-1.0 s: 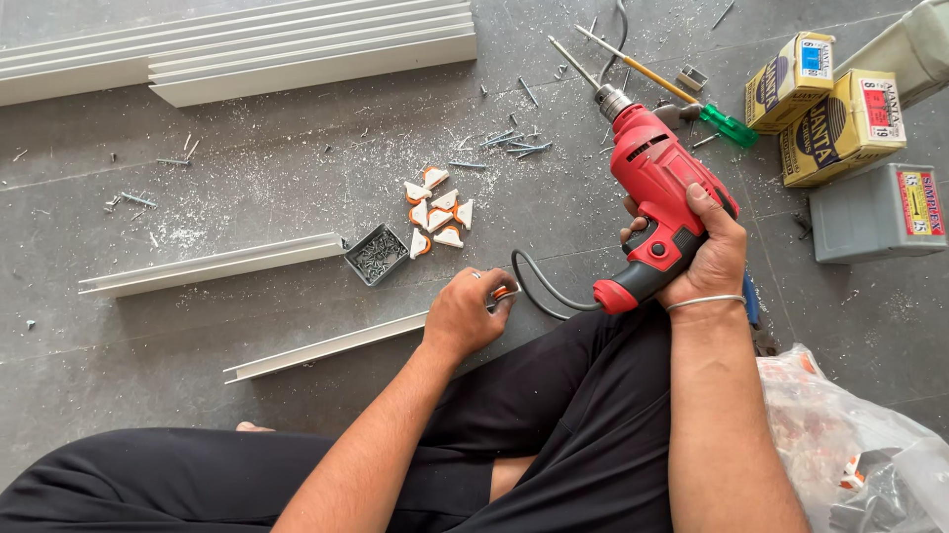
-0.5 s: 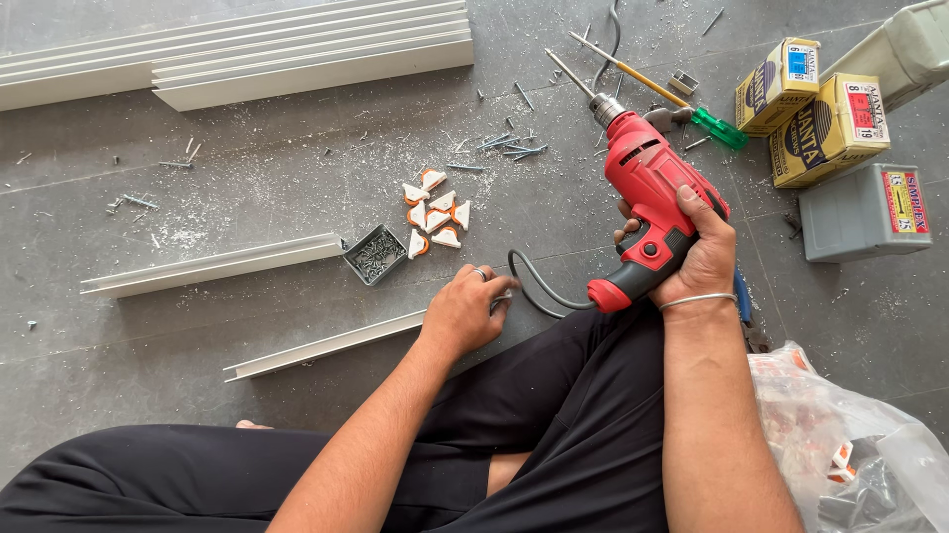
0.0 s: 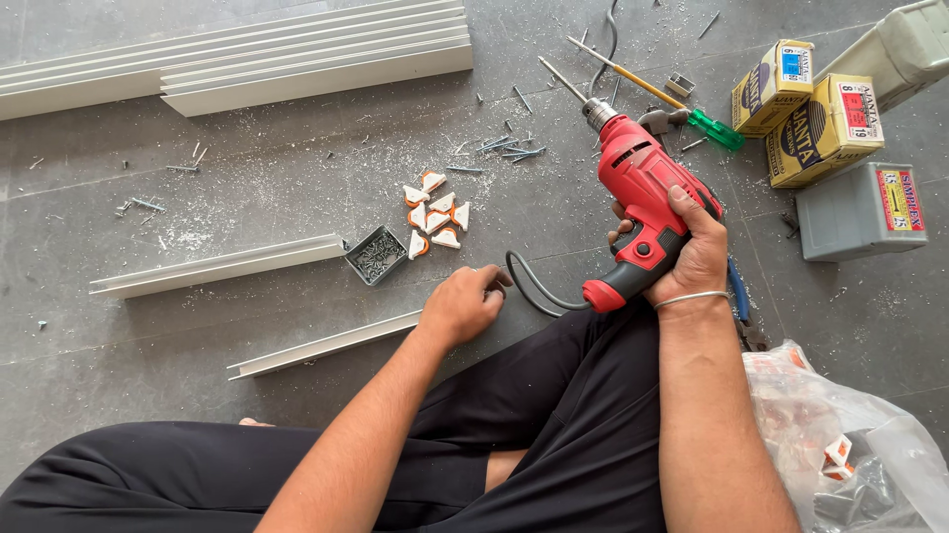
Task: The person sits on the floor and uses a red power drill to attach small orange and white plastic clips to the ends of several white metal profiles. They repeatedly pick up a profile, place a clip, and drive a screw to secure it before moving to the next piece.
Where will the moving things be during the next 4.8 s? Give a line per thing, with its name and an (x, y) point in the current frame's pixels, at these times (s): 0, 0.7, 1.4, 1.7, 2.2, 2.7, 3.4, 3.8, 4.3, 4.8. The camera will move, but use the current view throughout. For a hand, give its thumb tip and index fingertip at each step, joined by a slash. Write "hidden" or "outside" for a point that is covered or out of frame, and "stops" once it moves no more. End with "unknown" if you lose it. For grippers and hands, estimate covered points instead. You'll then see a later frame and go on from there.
red power drill: (647, 192) (643, 191) (637, 190) (631, 190) (628, 192) (627, 192) (626, 194) (625, 190) (602, 192) (579, 207)
orange and white plastic clip: (445, 238) (439, 220) (313, 270) (196, 356) (222, 366) (230, 368) (256, 362) stops
left hand: (497, 296)/(501, 290) (453, 246)/(452, 224) (323, 279)/(312, 270) (209, 370)/(199, 346) (232, 384)/(230, 364) (236, 382)/(239, 373) (209, 350)/(230, 337) (225, 332)/(220, 312) (372, 249)/(383, 243) (376, 226)/(372, 217)
right hand: (677, 189)/(646, 174) (674, 188)/(643, 174) (664, 189)/(638, 174) (659, 189)/(635, 172) (655, 193)/(635, 172) (653, 193)/(636, 172) (651, 190)/(633, 174) (654, 190)/(631, 173) (637, 201)/(609, 177) (617, 213)/(579, 192)

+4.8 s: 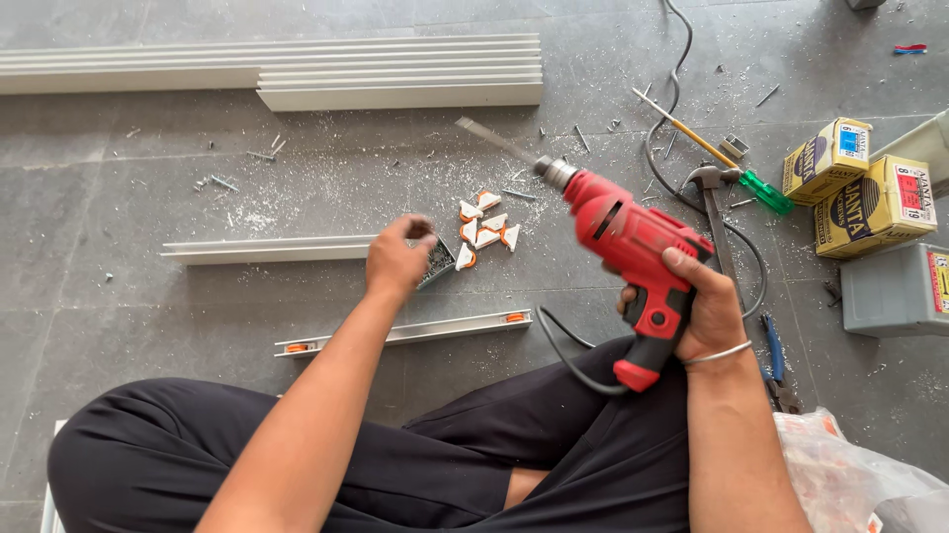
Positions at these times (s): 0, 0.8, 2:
red power drill: (635, 244) (590, 272) (765, 194)
small metal screw: (415, 241) (371, 195) (431, 179)
left hand: (431, 236)/(428, 227) (362, 189)/(376, 194) (483, 338)/(475, 295)
right hand: (674, 255)/(635, 231) (628, 279)/(596, 267) (759, 237)/(746, 188)

